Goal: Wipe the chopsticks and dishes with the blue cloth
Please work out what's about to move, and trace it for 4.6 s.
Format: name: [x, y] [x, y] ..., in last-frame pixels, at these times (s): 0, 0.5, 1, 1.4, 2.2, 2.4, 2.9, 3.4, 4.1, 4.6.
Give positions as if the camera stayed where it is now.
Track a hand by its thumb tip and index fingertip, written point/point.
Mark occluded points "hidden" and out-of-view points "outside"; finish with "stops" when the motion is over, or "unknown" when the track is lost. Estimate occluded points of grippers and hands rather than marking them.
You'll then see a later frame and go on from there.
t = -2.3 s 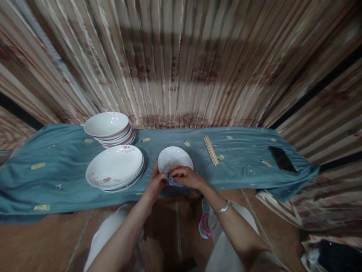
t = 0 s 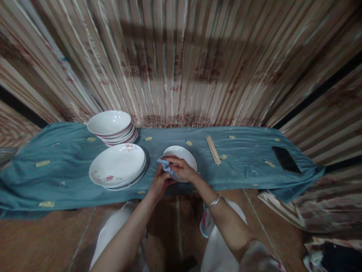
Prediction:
blue cloth: [167, 166] [178, 180] [187, 175] [186, 163] [175, 175] [178, 178] [188, 173] [182, 158] [165, 163] [180, 180]
right hand: [167, 166]/[160, 160] [177, 177]/[170, 177] [191, 174]/[185, 175] [190, 164]/[183, 159] [177, 174]/[169, 173] [182, 179]/[174, 179] [192, 173]/[186, 174] [185, 160]/[180, 154] [167, 165]/[162, 161] [184, 182]/[177, 182]

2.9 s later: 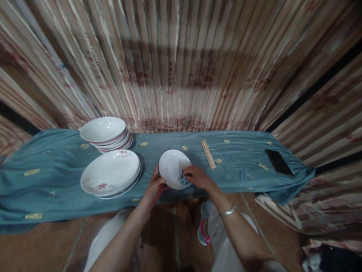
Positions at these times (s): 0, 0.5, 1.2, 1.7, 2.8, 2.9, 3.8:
blue cloth: [184, 178] [178, 163] [160, 169] [176, 186] [174, 156] [171, 155] [178, 189]
right hand: [188, 178]/[181, 179] [181, 165]/[175, 159] [162, 171]/[157, 167] [179, 188]/[172, 188] [176, 162]/[172, 153] [172, 162]/[168, 152] [180, 188]/[174, 189]

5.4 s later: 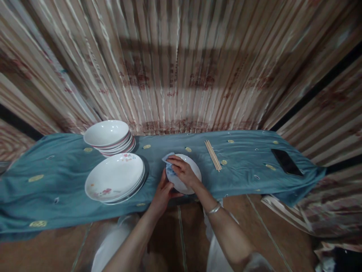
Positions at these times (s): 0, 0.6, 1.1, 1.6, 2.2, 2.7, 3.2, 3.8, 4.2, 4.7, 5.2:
blue cloth: [170, 164] [169, 176] [184, 192] [194, 185] [188, 167] [180, 163] [176, 177] [190, 184] [191, 176] [178, 170] [180, 186]
right hand: [173, 167]/[165, 161] [172, 178]/[167, 178] [183, 189]/[180, 191] [194, 179]/[194, 185] [192, 167]/[187, 167] [183, 166]/[177, 160] [181, 177]/[172, 179] [190, 179]/[188, 186] [193, 173]/[187, 176] [183, 171]/[175, 169] [181, 183]/[175, 186]

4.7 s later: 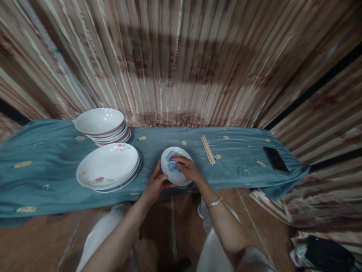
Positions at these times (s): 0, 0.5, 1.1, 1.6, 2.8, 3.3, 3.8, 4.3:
blue cloth: [173, 162] [174, 177] [186, 179] [186, 163] [166, 157] [168, 172] [183, 183] [188, 163]
right hand: [177, 164]/[170, 162] [174, 175]/[168, 177] [187, 174]/[183, 179] [188, 163]/[183, 164] [168, 159]/[163, 154] [170, 173]/[166, 173] [183, 179]/[179, 182] [192, 165]/[187, 163]

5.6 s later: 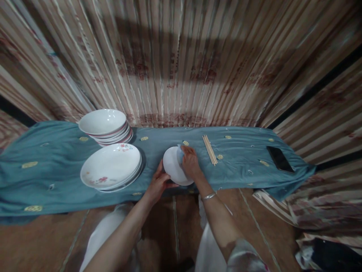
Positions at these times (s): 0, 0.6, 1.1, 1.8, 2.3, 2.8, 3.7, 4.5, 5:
blue cloth: [180, 154] [167, 154] [162, 167] [177, 186] [196, 184] [198, 174] [204, 168] [196, 178] [199, 173]
left hand: [172, 177]/[166, 157] [172, 176]/[167, 158] [172, 178]/[170, 175] [171, 175]/[168, 159] [171, 176]/[167, 158] [172, 176]/[167, 158] [172, 175]/[169, 157] [183, 182]/[182, 163] [185, 180]/[192, 177]
right hand: [185, 156]/[179, 146] [173, 161]/[163, 150] [170, 174]/[158, 169] [185, 186]/[176, 190] [199, 181]/[194, 188] [204, 174]/[198, 179] [202, 158]/[198, 158] [199, 155]/[197, 158] [203, 150]/[193, 154]

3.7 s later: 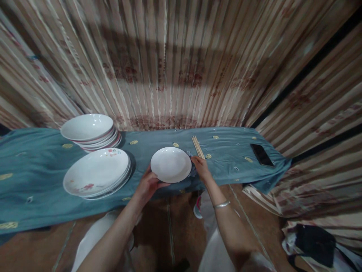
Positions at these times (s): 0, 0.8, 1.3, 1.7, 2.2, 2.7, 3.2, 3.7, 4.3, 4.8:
small white dish: [171, 165] [174, 164] [172, 165] [171, 162] [170, 159] [166, 166] [164, 166] [163, 167] [164, 166] [167, 167]
blue cloth: [193, 168] [186, 178] [188, 173] [187, 162] [161, 159] [172, 147] [175, 150] [178, 160] [166, 164] [166, 150]
left hand: [161, 177]/[159, 160] [173, 183]/[171, 165] [174, 181]/[182, 178] [168, 175]/[169, 172] [162, 170]/[163, 164] [161, 168]/[163, 162] [157, 166]/[159, 164] [156, 165]/[157, 163] [155, 164]/[156, 161] [161, 167]/[162, 163]
right hand: [191, 158]/[187, 158] [188, 156]/[186, 159] [191, 151]/[183, 155] [190, 153]/[189, 154] [158, 172]/[155, 158] [168, 154]/[166, 143] [175, 157]/[175, 147] [171, 169]/[172, 157] [158, 175]/[155, 161] [160, 160]/[156, 150]

